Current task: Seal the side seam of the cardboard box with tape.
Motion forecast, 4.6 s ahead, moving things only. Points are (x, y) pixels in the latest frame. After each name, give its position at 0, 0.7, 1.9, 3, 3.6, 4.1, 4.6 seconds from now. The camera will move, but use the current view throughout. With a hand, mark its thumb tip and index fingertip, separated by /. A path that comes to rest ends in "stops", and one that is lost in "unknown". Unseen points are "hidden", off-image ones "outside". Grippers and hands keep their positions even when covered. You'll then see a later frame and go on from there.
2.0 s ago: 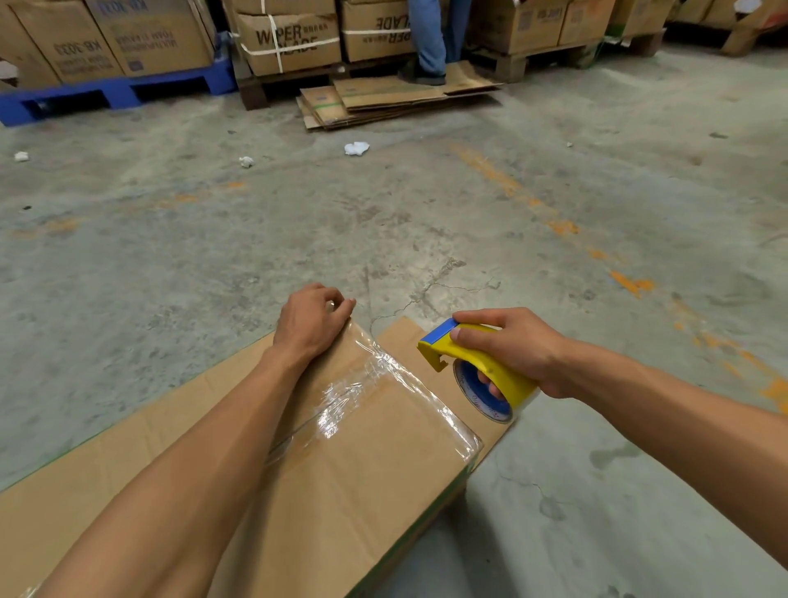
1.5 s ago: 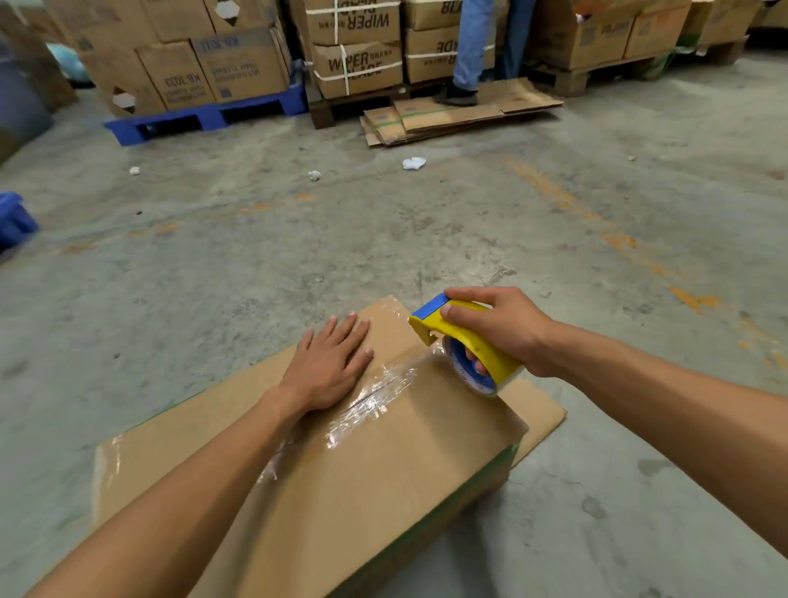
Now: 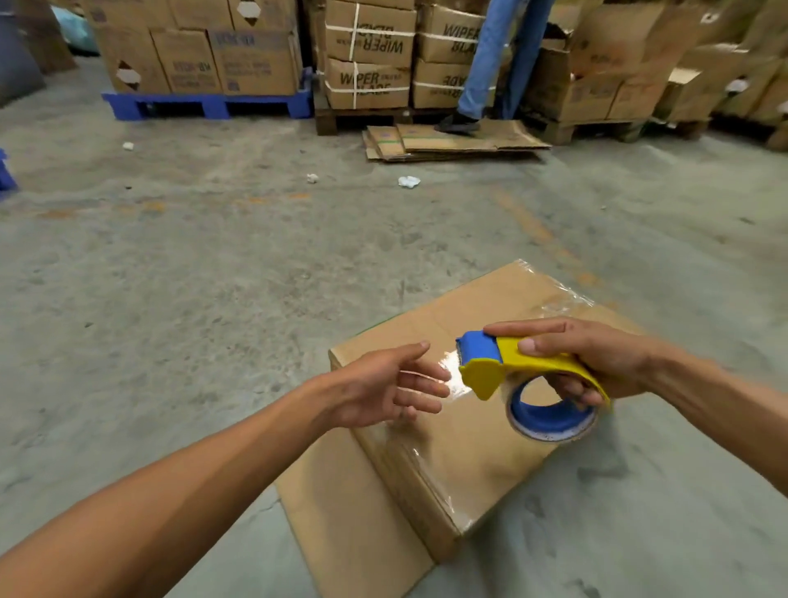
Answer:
cardboard box with green stripe: (480, 413) (480, 413) (480, 413) (480, 413) (480, 413) (460, 366) (473, 389)
yellow and blue tape dispenser: (529, 380) (514, 392) (404, 443) (402, 446) (403, 419) (433, 447) (458, 484)
left hand: (430, 348)/(445, 382) (434, 388)/(438, 395) (341, 326)/(333, 344) (336, 355)/(343, 339) (362, 411)/(378, 351) (343, 379)/(382, 332) (414, 384)/(425, 347)
right hand: (518, 349)/(481, 329) (495, 364)/(456, 345) (373, 407)/(373, 377) (375, 407)/(375, 380) (379, 380)/(379, 354) (403, 411)/(405, 383) (433, 446)/(429, 414)

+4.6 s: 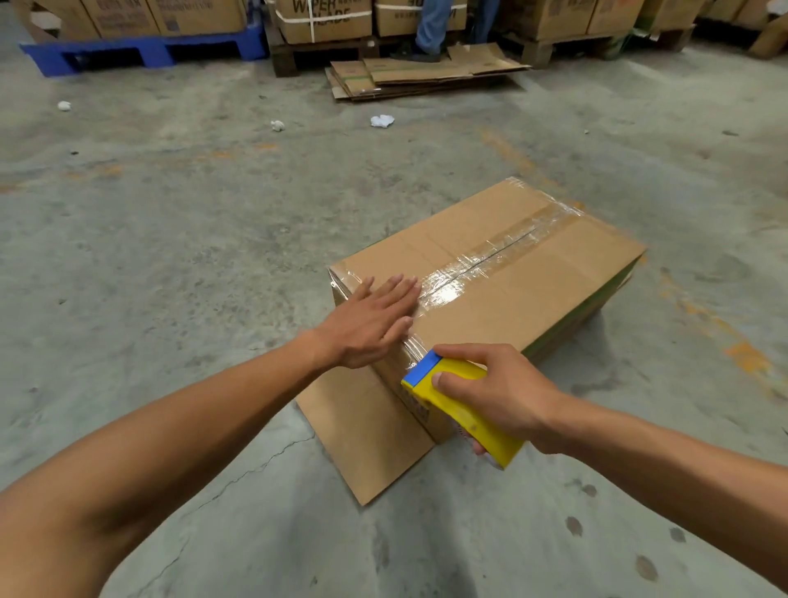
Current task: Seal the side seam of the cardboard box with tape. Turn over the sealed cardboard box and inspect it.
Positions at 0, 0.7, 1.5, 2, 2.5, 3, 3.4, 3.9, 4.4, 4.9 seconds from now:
cardboard box with green stripe: (474, 296) (477, 291) (500, 294) (503, 298) (513, 289) (514, 282) (533, 304) (455, 324) (424, 276) (429, 276)
yellow and blue tape dispenser: (462, 404) (471, 416) (473, 450) (481, 446) (514, 490) (502, 499) (484, 486) (394, 514) (405, 492) (405, 492)
left hand: (409, 319)/(417, 283) (405, 304)/(418, 276) (451, 347)/(467, 311) (457, 368)/(469, 313) (455, 372)/(467, 320) (454, 382)/(469, 351) (385, 375)/(408, 344) (289, 378)/(277, 332) (297, 313)/(282, 303) (306, 301)/(271, 279)
right hand: (434, 372)/(427, 344) (448, 387)/(442, 354) (459, 426)/(458, 387) (466, 403)/(467, 376) (480, 441)/(482, 426) (461, 459)/(459, 439) (503, 523)/(438, 477) (428, 529)/(360, 522) (414, 285)/(400, 272) (502, 262)/(523, 247)

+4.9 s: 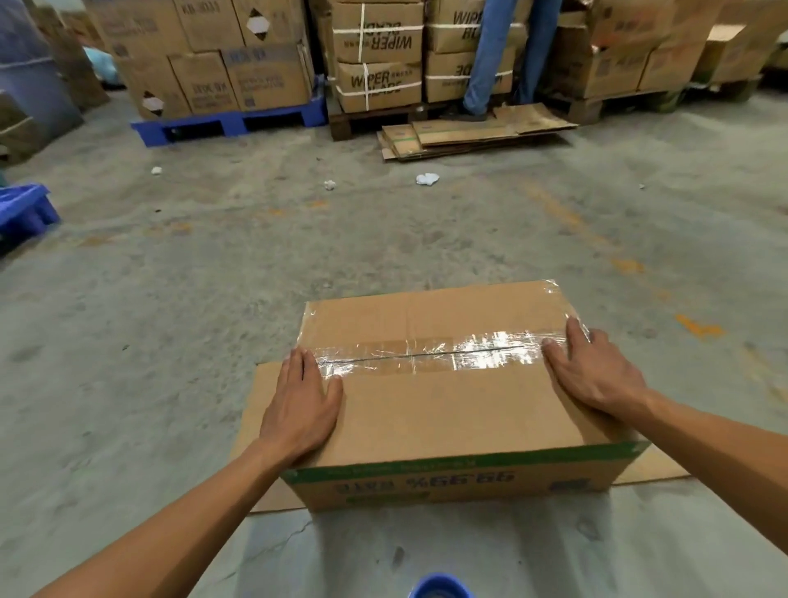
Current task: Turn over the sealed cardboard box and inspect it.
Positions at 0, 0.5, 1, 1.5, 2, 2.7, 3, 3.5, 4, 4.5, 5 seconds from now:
cardboard box with green stripe: (456, 388) (403, 426) (401, 427) (395, 446) (398, 447) (362, 330) (364, 334) (365, 339) (359, 341) (345, 321) (346, 338)
left hand: (337, 371)/(305, 345) (240, 413)/(223, 384) (248, 410)/(226, 376) (251, 375)/(222, 351) (253, 372)/(233, 346) (193, 354)/(149, 312) (147, 344)/(137, 316) (207, 308)/(178, 286) (204, 312)/(164, 287) (201, 375)/(124, 325) (222, 452)/(125, 391)
right hand: (546, 338)/(570, 319) (495, 355)/(511, 322) (496, 359)/(512, 323) (490, 347)/(506, 315) (481, 338)/(504, 309) (476, 300)/(505, 248) (495, 273)/(502, 252) (480, 263)/(479, 233) (470, 257)/(475, 231) (465, 307)/(492, 246) (471, 369)/(500, 284)

